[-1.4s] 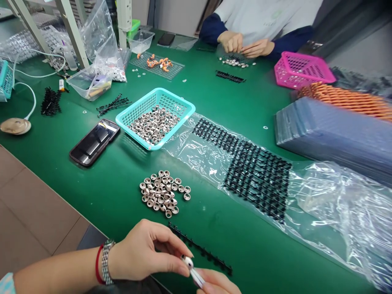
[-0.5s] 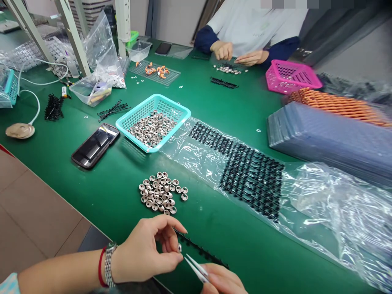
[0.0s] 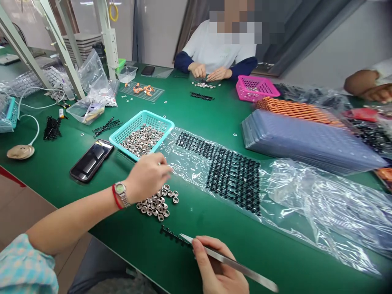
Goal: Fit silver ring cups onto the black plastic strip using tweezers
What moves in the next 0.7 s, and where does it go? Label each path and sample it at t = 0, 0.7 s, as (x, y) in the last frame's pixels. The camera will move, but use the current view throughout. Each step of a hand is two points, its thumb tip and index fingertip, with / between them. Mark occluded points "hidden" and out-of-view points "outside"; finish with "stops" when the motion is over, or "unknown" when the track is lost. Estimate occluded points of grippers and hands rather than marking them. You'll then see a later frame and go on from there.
metal tweezers with white tips: (228, 261) (208, 251)
black plastic strip: (186, 242) (173, 234)
left hand: (165, 172)/(169, 172) (168, 221)/(171, 223)
right hand: (192, 240)/(192, 245) (180, 234)/(178, 239)

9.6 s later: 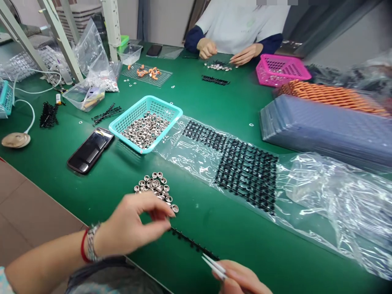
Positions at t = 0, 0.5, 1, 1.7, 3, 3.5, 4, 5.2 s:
metal tweezers with white tips: hidden (240, 279) (243, 278) (200, 247) (247, 264) (229, 257) (272, 289) (237, 248)
black plastic strip: (194, 244) (187, 237) (188, 239) (189, 238) (182, 237) hidden hidden hidden
left hand: (167, 218)/(171, 214) (175, 201)/(175, 202) (166, 226)/(166, 232) (158, 250)/(166, 248) (155, 235)/(161, 239) unknown

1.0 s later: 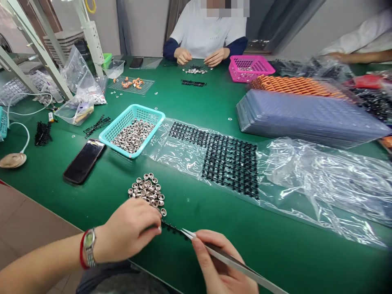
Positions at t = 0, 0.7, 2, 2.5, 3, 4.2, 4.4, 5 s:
metal tweezers with white tips: (233, 263) (193, 240) (236, 250) (219, 245) (260, 270) (226, 236) (239, 229) (227, 263)
black plastic strip: (182, 234) (185, 234) (177, 233) hidden hidden hidden (182, 241) (188, 241)
left hand: (160, 224)/(161, 230) (156, 249)/(164, 247) (151, 235)/(157, 238) unknown
right hand: (193, 237)/(193, 239) (165, 223)/(165, 227) (194, 228)/(195, 230) (200, 230)/(190, 229) (228, 245)/(216, 246) (198, 229)/(195, 233) (203, 222)/(202, 225) (203, 238)/(195, 238)

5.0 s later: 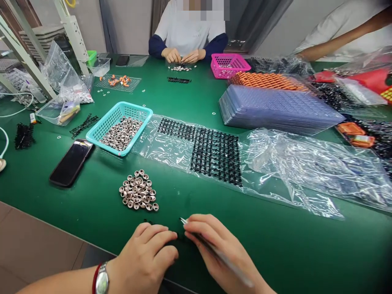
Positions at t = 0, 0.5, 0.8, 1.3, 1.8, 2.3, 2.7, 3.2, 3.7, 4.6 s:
metal tweezers with white tips: (216, 251) (229, 242) (224, 243) (220, 245) (218, 242) (222, 244) (221, 239) (219, 237) (191, 265) (209, 238)
left hand: (166, 250)/(177, 257) (166, 249)/(175, 256) (167, 246)/(176, 250) (171, 243)/(179, 246) (170, 240)/(178, 243) (165, 238)/(173, 241) (162, 240)/(173, 243) (157, 238)/(170, 242) (159, 238)/(172, 242) (157, 236)/(168, 240)
right hand: (193, 230)/(185, 231) (196, 227)/(196, 232) (194, 228)/(191, 233) (191, 229)/(188, 233) (190, 225)/(188, 230) (191, 228)/(188, 231) (191, 225)/(189, 228) (190, 224)/(188, 228) (199, 261)/(177, 245) (183, 226)/(181, 228)

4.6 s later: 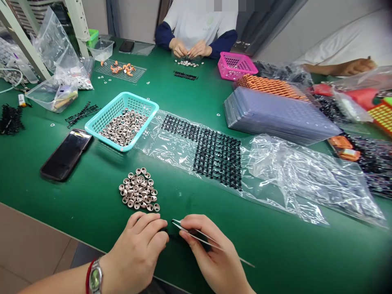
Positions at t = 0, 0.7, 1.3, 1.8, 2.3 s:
metal tweezers with white tips: (212, 243) (225, 269) (215, 265) (237, 261) (232, 249)
right hand: (185, 228)/(182, 230) (203, 252)/(194, 247) (188, 244)/(184, 245) (204, 240)/(201, 238) (199, 229)/(197, 231)

